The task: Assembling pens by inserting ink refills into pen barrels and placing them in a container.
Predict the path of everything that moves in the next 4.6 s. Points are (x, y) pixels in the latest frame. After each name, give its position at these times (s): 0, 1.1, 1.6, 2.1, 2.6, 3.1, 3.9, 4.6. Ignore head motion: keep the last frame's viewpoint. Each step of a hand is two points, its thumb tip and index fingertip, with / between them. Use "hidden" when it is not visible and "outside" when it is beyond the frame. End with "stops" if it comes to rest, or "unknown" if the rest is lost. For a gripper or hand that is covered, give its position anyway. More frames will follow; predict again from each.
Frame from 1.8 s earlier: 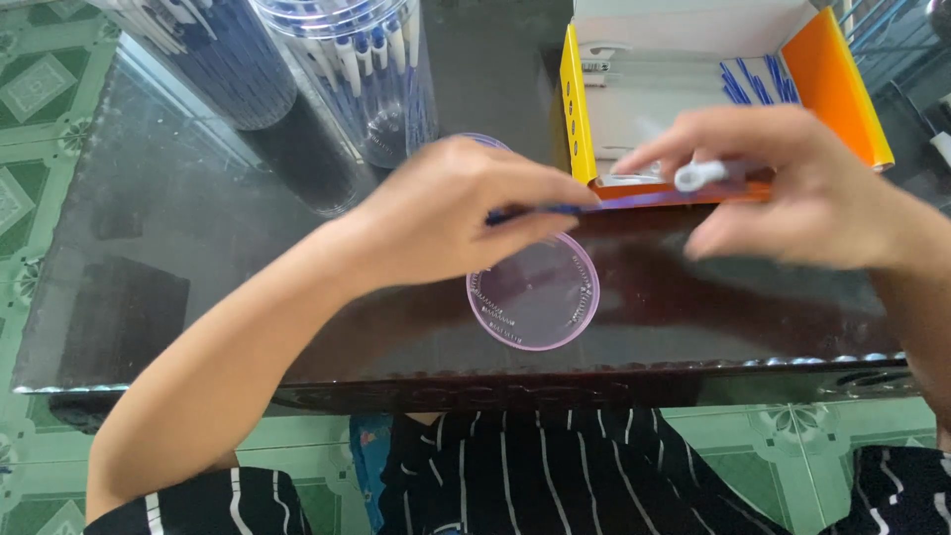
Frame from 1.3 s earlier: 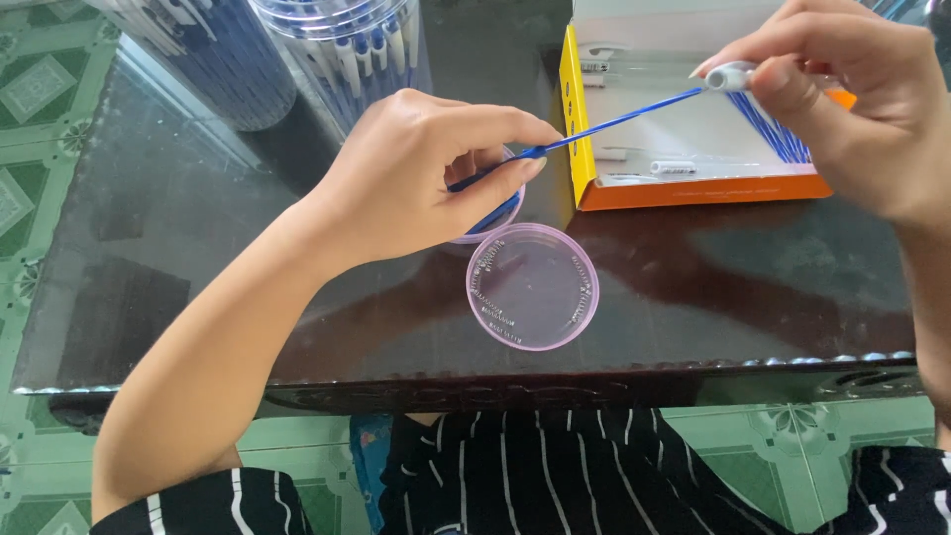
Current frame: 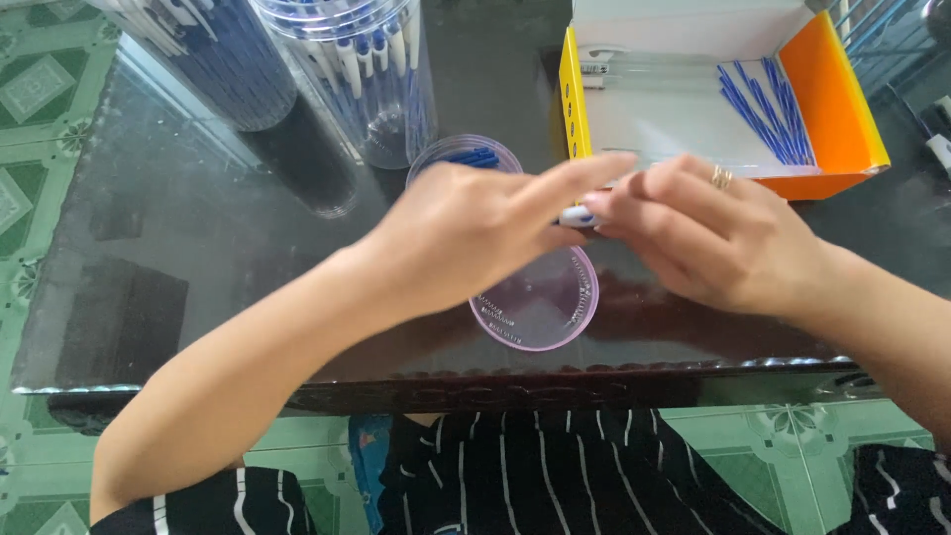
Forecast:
clear pen barrel with white clip: (638, 155) (638, 155) (638, 155) (687, 81) (651, 191) (644, 200) (625, 186) (606, 217)
small metal spring: (499, 314) (499, 314) (499, 314) (499, 314) hidden hidden (571, 206) hidden
left hand: (577, 238)/(619, 164) (563, 221)/(573, 204) unknown
right hand: (625, 215)/(603, 194) (614, 245)/(616, 209) (652, 173)/(637, 144) (685, 90)/(673, 87) (643, 199)/(631, 190) (640, 209)/(630, 194) (623, 188)/(617, 173) (624, 230)/(600, 206)

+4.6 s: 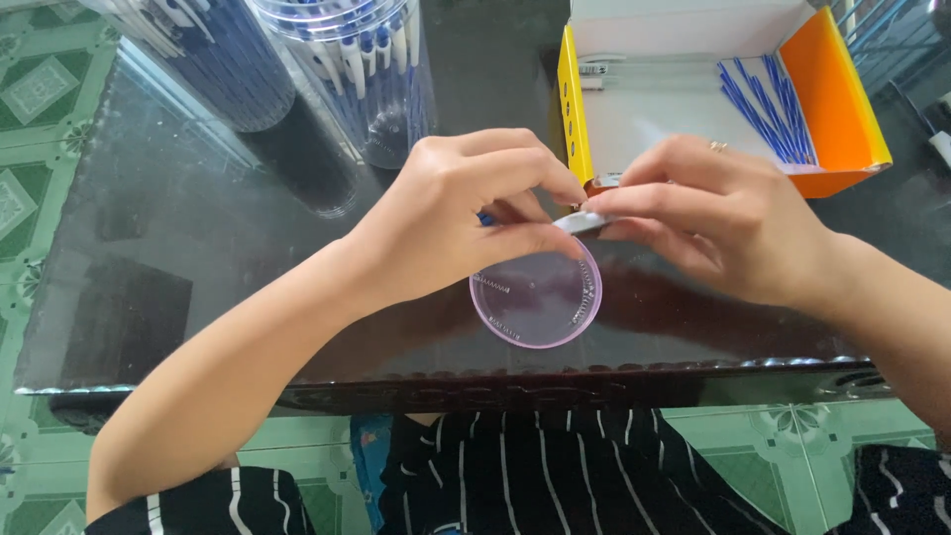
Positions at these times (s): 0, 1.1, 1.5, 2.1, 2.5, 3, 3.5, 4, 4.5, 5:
clear pen barrel with white clip: (597, 218) (774, 75) (765, 88) (773, 72) (776, 123) (717, 194) (687, 237) (717, 119) (737, 95) (611, 217)
thin blue ink refill: hidden hidden hidden hidden (658, 128) (609, 199) (608, 219) (664, 174) (620, 125) hidden
short blue pen plunger: hidden hidden hidden (501, 161) (540, 161) (581, 199) (590, 221) (514, 200) (492, 166) (561, 227)
left hand: (575, 247)/(577, 206) (445, 194)/(445, 179) (449, 187)/(444, 189) (494, 167)/(480, 159) (532, 172)/(533, 152) (550, 205)/(566, 191) (559, 223)/(582, 207) (551, 204)/(585, 184) (524, 169)/(547, 143) (596, 255)/(610, 180)
right hand: (621, 230)/(596, 206) (766, 104)/(770, 66) (773, 111)/(773, 73) (764, 89)/(777, 78) (672, 133)/(676, 125) (626, 208)/(620, 198) (611, 228)/(616, 210) (726, 102)/(690, 111) (720, 87)/(698, 79) (617, 213)/(636, 209)

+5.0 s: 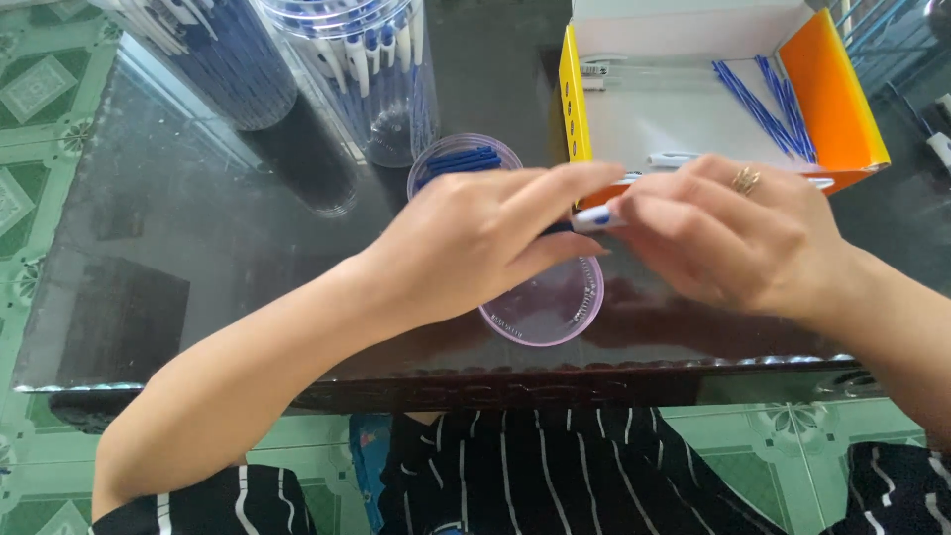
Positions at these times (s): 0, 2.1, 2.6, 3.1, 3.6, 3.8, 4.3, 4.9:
clear pen barrel with white clip: (687, 159) (697, 84) (642, 224) (610, 224) (620, 218) (647, 171) (779, 64) (804, 35)
left hand: (596, 254)/(610, 180) (472, 106)/(486, 145) (521, 282)/(503, 286) (573, 242)/(594, 213) (588, 232)/(571, 207) (592, 222)/(570, 144) (455, 196)/(441, 176) (480, 182)/(475, 164)
right hand: (616, 212)/(636, 208) (691, 95)/(675, 89) (629, 237)/(604, 211) (616, 232)/(577, 197) (626, 207)/(574, 187) (635, 195)/(605, 168) (739, 98)/(775, 93) (796, 76)/(811, 81)

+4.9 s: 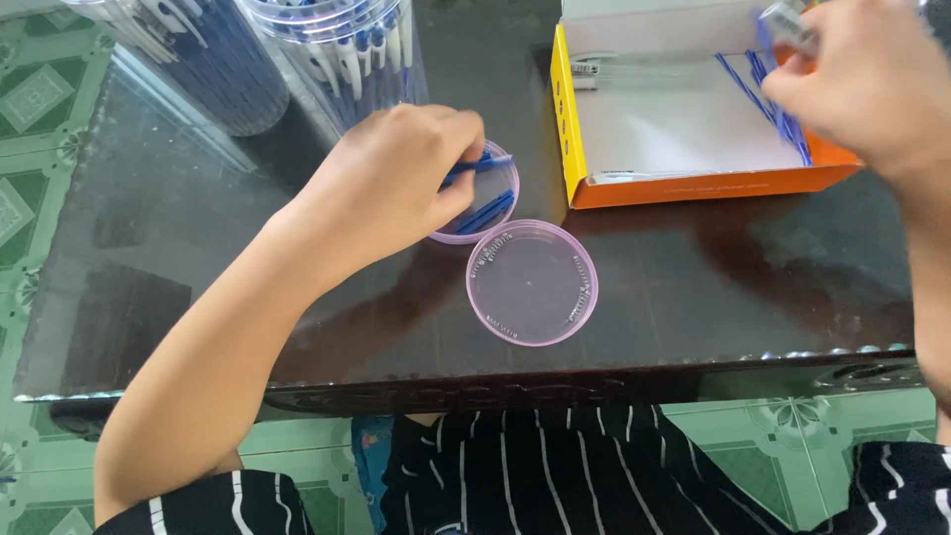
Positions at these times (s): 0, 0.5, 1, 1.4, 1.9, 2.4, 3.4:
clear pen barrel with white clip: (795, 30) (773, 33) (692, 159) (688, 173) (652, 236) (716, 89) (619, 182)
thin blue ink refill: (764, 37) (717, 29) (624, 173) (622, 183) (595, 223) (633, 144) hidden
short blue pen plunger: (475, 165) (494, 155) (547, 177) (557, 199) (570, 226) (530, 181) (534, 200)
left hand: (473, 183)/(467, 166) (479, 168)/(493, 152) (507, 198)/(555, 165) (508, 203)/(562, 178) (541, 236)/(569, 216) (526, 194)/(544, 184) (568, 249)/(577, 145)
right hand: (788, 70)/(803, 75) (742, 63)/(747, 71) (655, 184)/(631, 171) (661, 194)/(631, 183) (633, 213)/(603, 214) (726, 83)/(680, 88) (631, 183)/(611, 144)

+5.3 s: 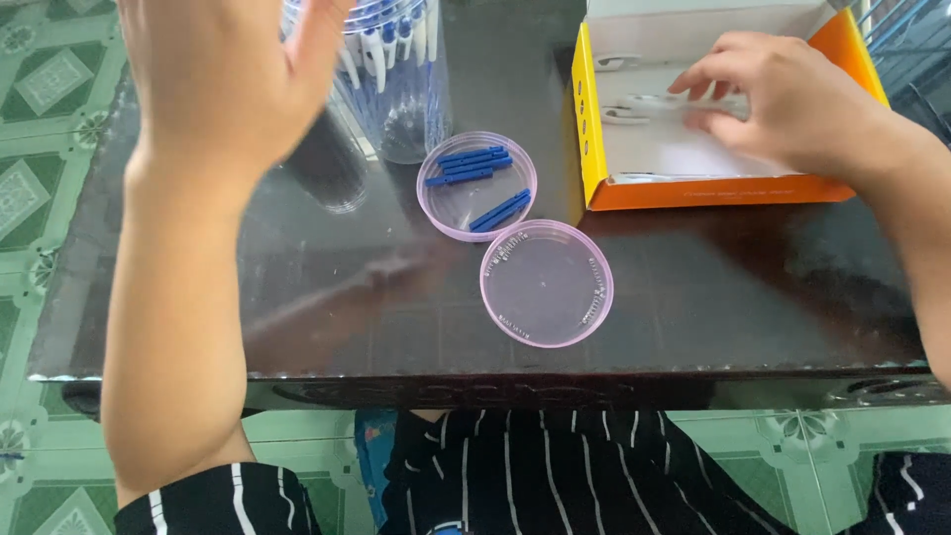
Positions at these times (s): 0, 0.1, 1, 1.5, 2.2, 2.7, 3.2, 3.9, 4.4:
clear pen barrel with white clip: (681, 104) (679, 110) (656, 155) (632, 204) (626, 221) (625, 223) (624, 224) (647, 265) (632, 260)
small metal spring: hidden hidden hidden (540, 266) (536, 267) (538, 278) (540, 277) (585, 262) hidden
right hand: (697, 119)/(682, 102) (694, 128)/(687, 111) (672, 166)/(649, 144) (661, 208)/(634, 192) (653, 220)/(630, 209) (651, 227)/(625, 210) (654, 226)/(626, 211) (604, 288)/(592, 273) (617, 273)/(603, 267)

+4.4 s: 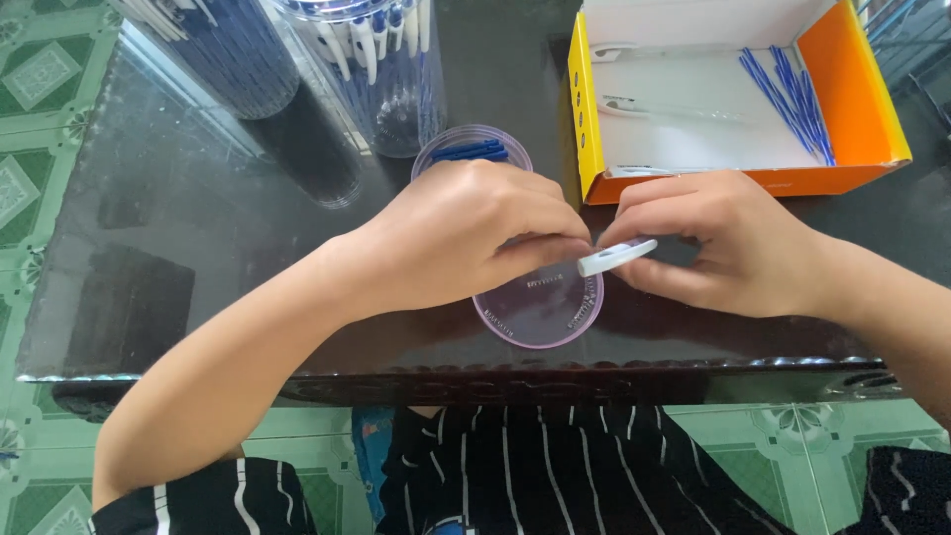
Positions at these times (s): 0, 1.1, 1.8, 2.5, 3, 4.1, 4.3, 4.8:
clear pen barrel with white clip: (630, 253) (711, 122) (784, 45) (757, 102) (742, 167) (843, 21) (824, 46) (817, 51)
thin blue ink refill: hidden hidden hidden (730, 145) (649, 170) (668, 60) (665, 76) (656, 70)
short blue pen plunger: hidden hidden hidden (572, 148) (576, 153) (526, 98) stops
left hand: (576, 250)/(579, 255) (549, 154)/(531, 161) (470, 198)/(456, 190) (530, 155)/(555, 139) (527, 154)/(559, 138) (492, 114)/(515, 91) (494, 119)/(515, 94) (486, 115)/(510, 90)
right hand: (615, 266)/(601, 260) (727, 147)/(673, 158) (794, 94)/(804, 94) (729, 126)/(721, 91) (689, 193)/(652, 167) (809, 39)/(829, 0) (775, 52)/(773, 43) (771, 70)/(772, 40)

